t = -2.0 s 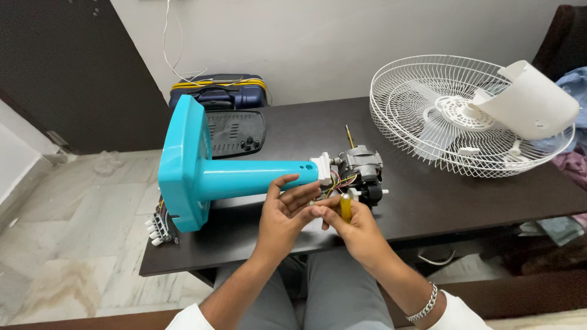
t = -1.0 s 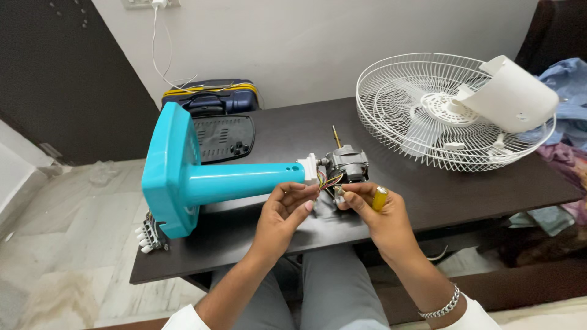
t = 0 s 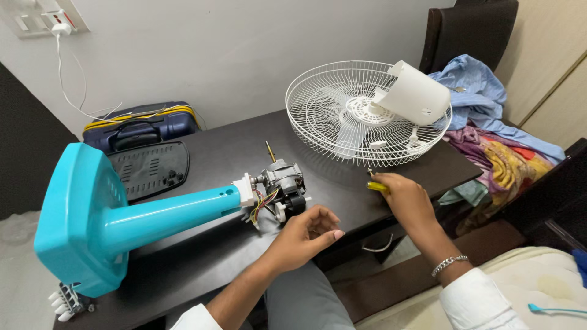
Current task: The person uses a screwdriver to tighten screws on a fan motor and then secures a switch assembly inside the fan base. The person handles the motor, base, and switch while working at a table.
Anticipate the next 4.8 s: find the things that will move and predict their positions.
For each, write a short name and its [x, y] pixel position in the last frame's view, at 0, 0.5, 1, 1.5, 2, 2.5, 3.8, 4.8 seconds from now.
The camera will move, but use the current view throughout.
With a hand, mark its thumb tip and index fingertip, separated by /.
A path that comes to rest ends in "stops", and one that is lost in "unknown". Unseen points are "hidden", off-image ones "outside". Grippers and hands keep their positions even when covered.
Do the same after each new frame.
yellow-handled screwdriver: [376, 186] [370, 178] [345, 170] [285, 160] [280, 166] [284, 166] [279, 171] [317, 171]
metal fan motor with wires: [283, 185] [283, 185] [283, 185] [275, 179] [272, 179] [275, 179] [270, 185] [275, 180]
turquoise fan base with stand: [107, 225] [107, 225] [107, 225] [102, 225] [90, 226] [98, 226] stops
brass bolt: [371, 172] [367, 168] [357, 168] stops
left hand: [339, 236]/[336, 225] [336, 238]/[334, 231] [280, 243]/[291, 229] [222, 221]/[201, 192] [214, 223]/[197, 186] [186, 237]/[192, 196] [152, 269]/[191, 228] [233, 241]/[231, 204]
right hand: [379, 188]/[375, 174] [372, 180]/[373, 174] [324, 183]/[346, 184] [259, 203]/[283, 154] [265, 213]/[280, 164] [276, 206]/[285, 167] [288, 209]/[262, 159] [300, 196]/[303, 163]

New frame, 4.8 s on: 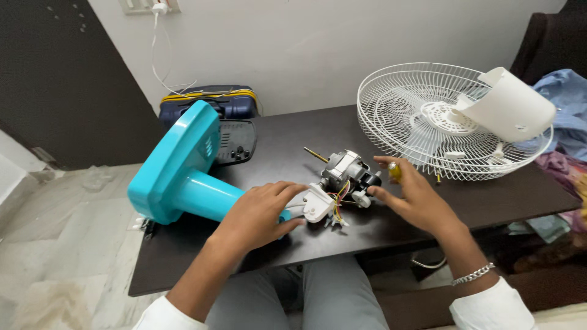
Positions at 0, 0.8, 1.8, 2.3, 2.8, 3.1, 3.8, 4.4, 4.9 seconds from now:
yellow-handled screwdriver: [394, 171] [391, 180] [390, 172] [408, 175] [422, 180] [416, 179] [387, 199] [386, 197] [395, 200]
turquoise fan base with stand: [190, 182] [189, 183] [203, 189] stops
left hand: [302, 223]/[306, 186] [171, 185]/[111, 131] [198, 208]/[162, 165] [306, 232]/[298, 186] [355, 212]/[337, 150] [348, 213]/[336, 148] [347, 205]/[337, 159] [354, 198]/[333, 159] [365, 199]/[341, 141]
right hand: [372, 193]/[379, 161] [359, 210]/[380, 165] [361, 194]/[380, 161] [378, 179]/[397, 160] [428, 175]/[420, 173] [411, 182]/[418, 179] [392, 196]/[393, 197] [389, 201]/[385, 194] [395, 204]/[397, 198]

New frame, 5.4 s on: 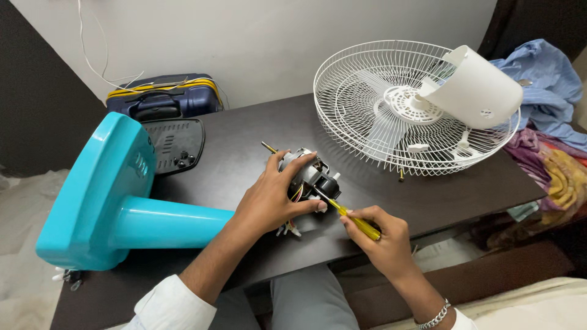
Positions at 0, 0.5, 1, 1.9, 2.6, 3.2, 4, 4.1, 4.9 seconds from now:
yellow-handled screwdriver: [350, 216] [350, 216] [349, 216] [348, 210] [347, 206] [344, 204] [342, 206] [342, 205] [373, 203]
right hand: [346, 221]/[352, 214] [346, 219]/[353, 214] [347, 221]/[353, 214] [354, 203]/[339, 218] [354, 203]/[336, 214] [350, 205]/[335, 215] [346, 215]/[352, 219] [345, 215]/[353, 218] [375, 209]/[376, 209]

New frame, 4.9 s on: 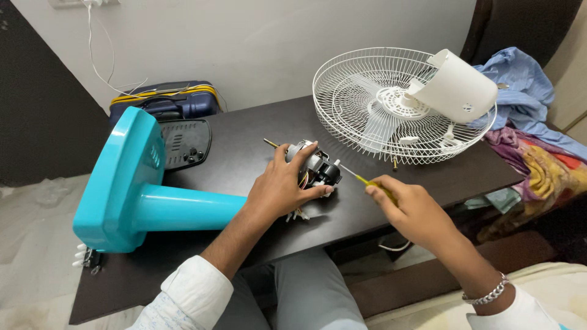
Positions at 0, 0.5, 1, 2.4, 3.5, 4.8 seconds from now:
yellow-handled screwdriver: [370, 185] [361, 213] [339, 197] [331, 187] [328, 189] [320, 183]
left hand: [331, 194]/[314, 144] [277, 158]/[272, 130] [258, 175]/[270, 136] [307, 182]/[295, 144] stops
right hand: [371, 190]/[372, 191] [363, 219]/[360, 218] [337, 204]/[335, 187] [327, 194]/[325, 177] [333, 182]/[325, 200] [326, 187]/[338, 192]

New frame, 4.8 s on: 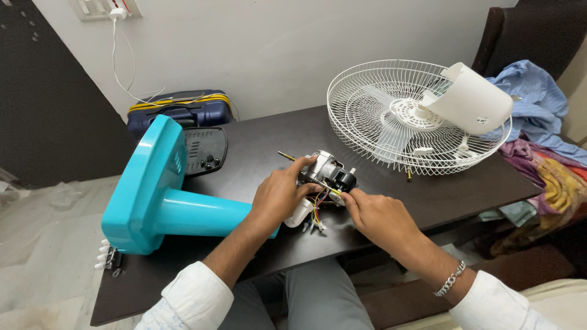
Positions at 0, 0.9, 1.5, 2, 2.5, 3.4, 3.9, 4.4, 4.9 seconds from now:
right hand: [344, 198]/[355, 203] [342, 198]/[351, 207] [355, 192]/[341, 204] [352, 186]/[342, 207] [341, 190]/[346, 213] [338, 202]/[357, 203] [343, 198]/[342, 212] [339, 194]/[345, 212] [337, 194]/[342, 211]

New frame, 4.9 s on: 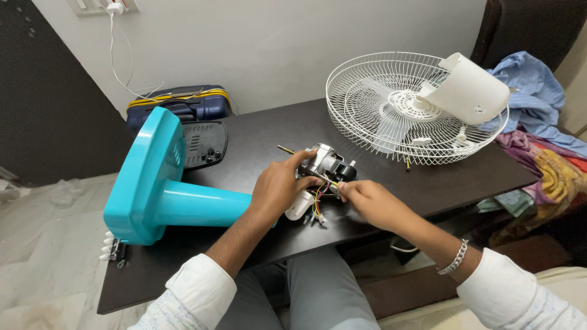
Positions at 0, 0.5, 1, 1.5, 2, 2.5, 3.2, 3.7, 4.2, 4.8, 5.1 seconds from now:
yellow-handled screwdriver: [336, 185] [337, 185] [338, 186] [338, 189] [337, 190] [338, 187] [345, 191] [348, 193] [351, 190] [351, 204] [337, 216]
small silver screw: hidden hidden hidden hidden hidden hidden hidden hidden hidden [327, 177] [316, 182]
left hand: [321, 182]/[314, 151] [322, 185]/[314, 155] [320, 185]/[312, 156] [321, 185]/[312, 154] [320, 187]/[311, 155] [322, 186]/[313, 155] [321, 184]/[313, 154] [321, 183]/[313, 153] [323, 185]/[314, 153] [326, 182]/[335, 168] [309, 194]/[315, 182]
right hand: [337, 185]/[342, 202] [342, 189]/[346, 199] [338, 192]/[354, 195] [337, 198]/[357, 198] [339, 197]/[355, 199] [346, 194]/[347, 184] [340, 195]/[352, 185] [338, 191]/[352, 189] [345, 193]/[360, 181] [335, 206]/[342, 188] [322, 221]/[325, 205]

